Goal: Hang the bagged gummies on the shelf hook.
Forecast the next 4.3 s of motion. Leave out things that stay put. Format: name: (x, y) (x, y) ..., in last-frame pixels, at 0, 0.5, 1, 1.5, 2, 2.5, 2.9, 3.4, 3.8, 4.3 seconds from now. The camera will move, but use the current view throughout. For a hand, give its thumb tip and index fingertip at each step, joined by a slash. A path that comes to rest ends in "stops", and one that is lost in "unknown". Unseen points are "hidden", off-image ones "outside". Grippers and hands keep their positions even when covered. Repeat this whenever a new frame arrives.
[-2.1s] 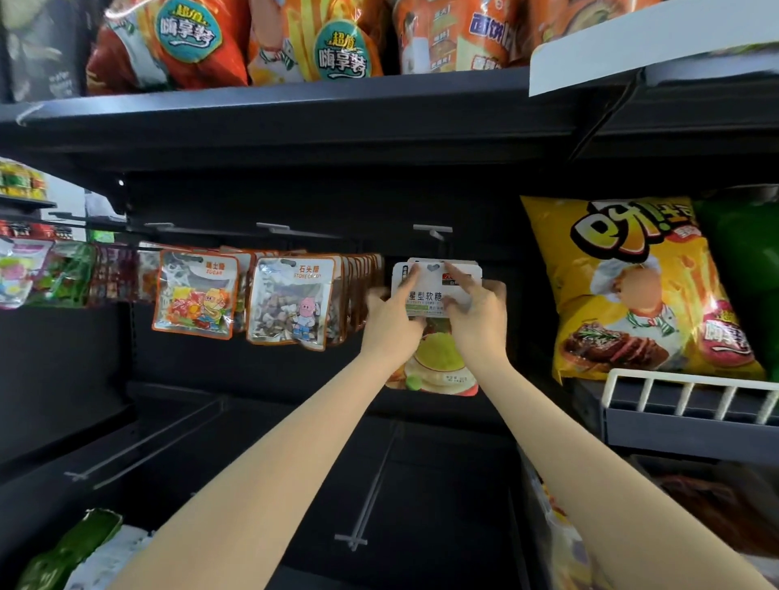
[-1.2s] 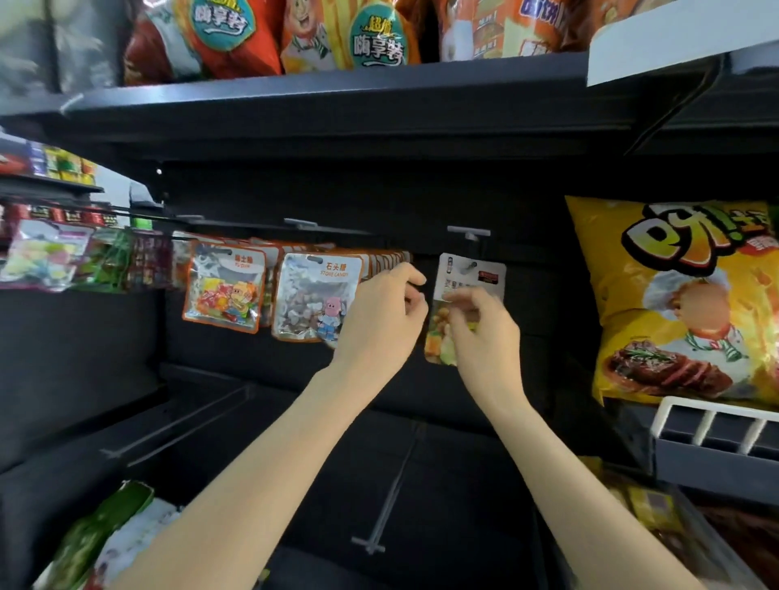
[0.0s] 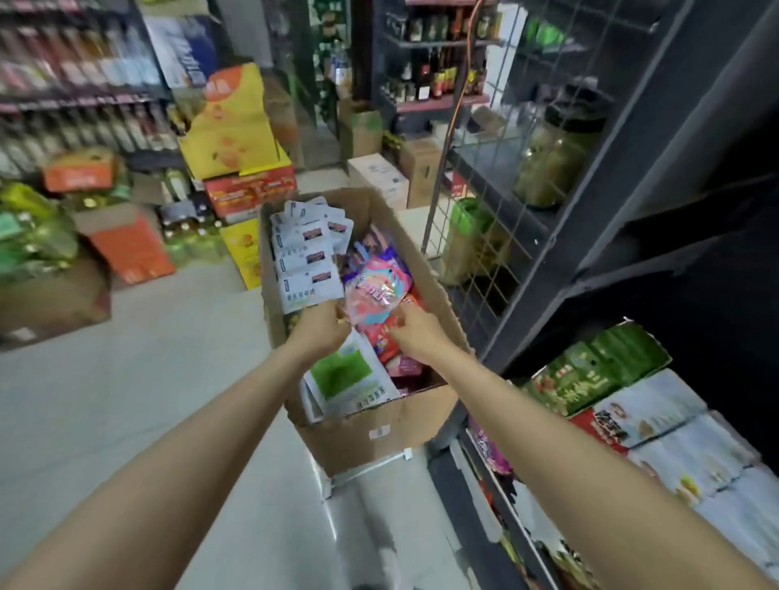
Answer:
white and green gummy bag: hidden (353, 386) (357, 286) (453, 268) hidden hidden hidden hidden hidden hidden
white and green gummy bag: (347, 371) (346, 372) (353, 276) (432, 279) hidden hidden hidden hidden hidden hidden
left hand: (342, 326)/(338, 318) (339, 352)/(323, 334) (363, 301)/(358, 270) (427, 236)/(429, 211) unknown
right hand: (391, 329)/(388, 317) (355, 350)/(359, 345) (385, 271)/(380, 273) (554, 228)/(521, 280) unknown

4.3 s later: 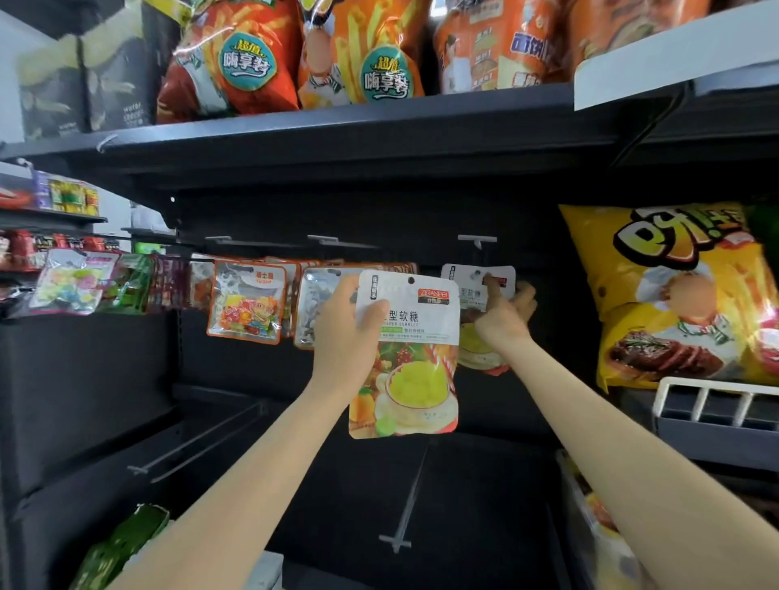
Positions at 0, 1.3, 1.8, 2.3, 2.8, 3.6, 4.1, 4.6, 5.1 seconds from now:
white and green gummy bag: (405, 354) (474, 351) (473, 347) (478, 323) (463, 290) stops
left hand: (386, 298)/(384, 280) (448, 301)/(444, 259) (450, 300)/(447, 262) (456, 305)/(455, 270) (421, 286)/(424, 268) outside outside outside outside
right hand: (475, 307)/(491, 273) (496, 291)/(498, 255) (496, 291)/(501, 258) (487, 310)/(496, 264) (445, 304)/(436, 289) outside outside outside outside

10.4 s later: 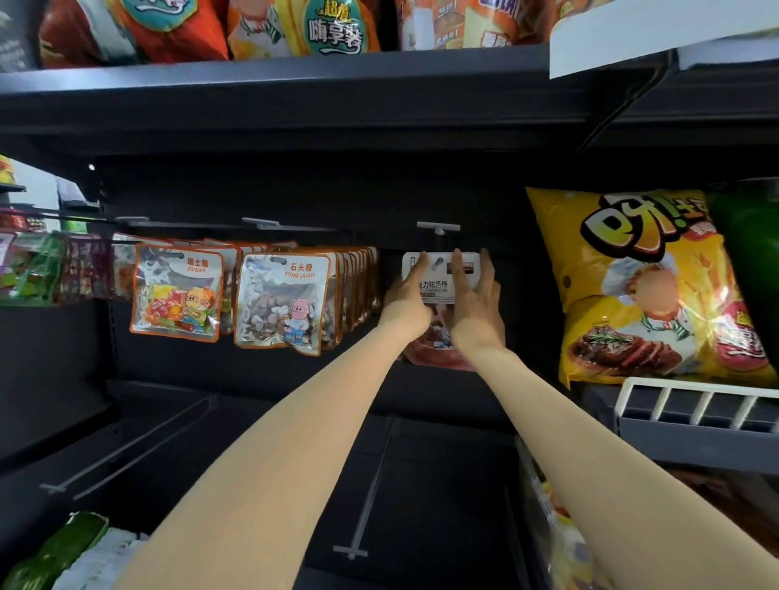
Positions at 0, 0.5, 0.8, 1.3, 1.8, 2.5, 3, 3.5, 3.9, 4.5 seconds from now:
white and green gummy bag: hidden hidden hidden outside outside outside outside outside outside (203, 436)
white and pink candy bag: hidden hidden hidden hidden outside outside outside outside outside (50, 338)
left hand: (424, 304)/(422, 250) (407, 282)/(406, 261) (248, 310)/(254, 296) outside outside outside outside outside outside (175, 345)/(161, 306)
right hand: (446, 314)/(459, 247) (422, 308)/(421, 281) (297, 323)/(282, 314) outside outside outside outside outside outside (271, 382)/(285, 307)

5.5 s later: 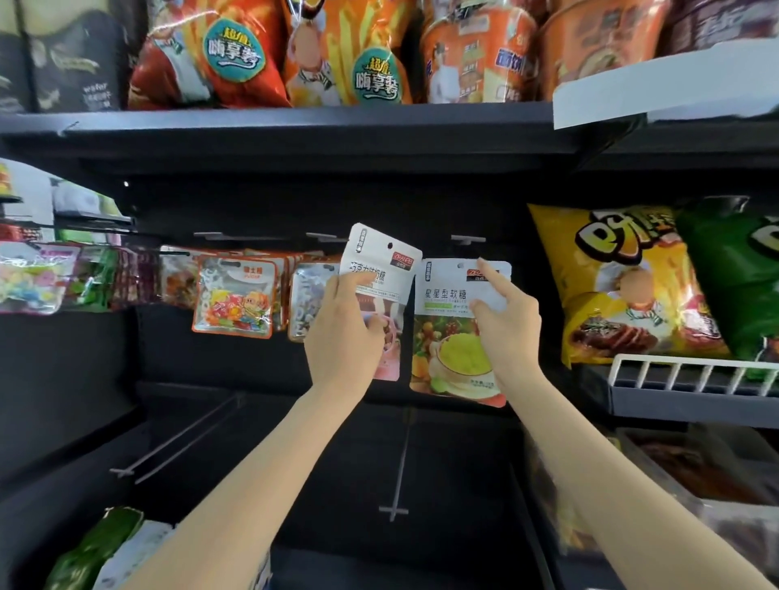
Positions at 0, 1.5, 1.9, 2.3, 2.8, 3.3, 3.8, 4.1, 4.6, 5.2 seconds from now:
white and pink candy bag: (377, 302) (455, 337) (451, 334) (450, 312) (454, 308) (467, 306) stops
left hand: (376, 307)/(369, 269) (477, 327)/(447, 258) (467, 323)/(441, 260) (453, 321)/(445, 255) (433, 312)/(431, 275) (96, 377)/(110, 373) outside outside outside outside
right hand: (481, 300)/(488, 260) (474, 289)/(473, 252) (475, 291)/(477, 255) (459, 305)/(466, 258) (451, 311)/(454, 285) (149, 380)/(132, 377) outside outside outside outside

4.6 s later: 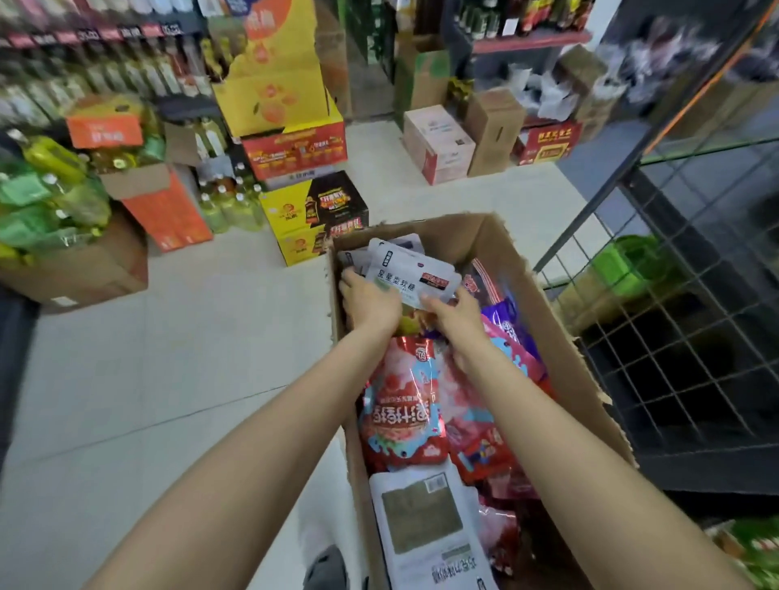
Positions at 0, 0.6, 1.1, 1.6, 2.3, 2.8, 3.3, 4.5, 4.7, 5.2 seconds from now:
white and green gummy bag: (408, 296) (434, 300) outside hidden hidden hidden hidden hidden hidden hidden
white and pink candy bag: (396, 280) (432, 295) outside hidden hidden hidden hidden hidden hidden hidden
left hand: (389, 287)/(354, 275) (396, 259)/(389, 269) unknown
right hand: (421, 302)/(427, 289) (453, 278)/(455, 267) outside unknown

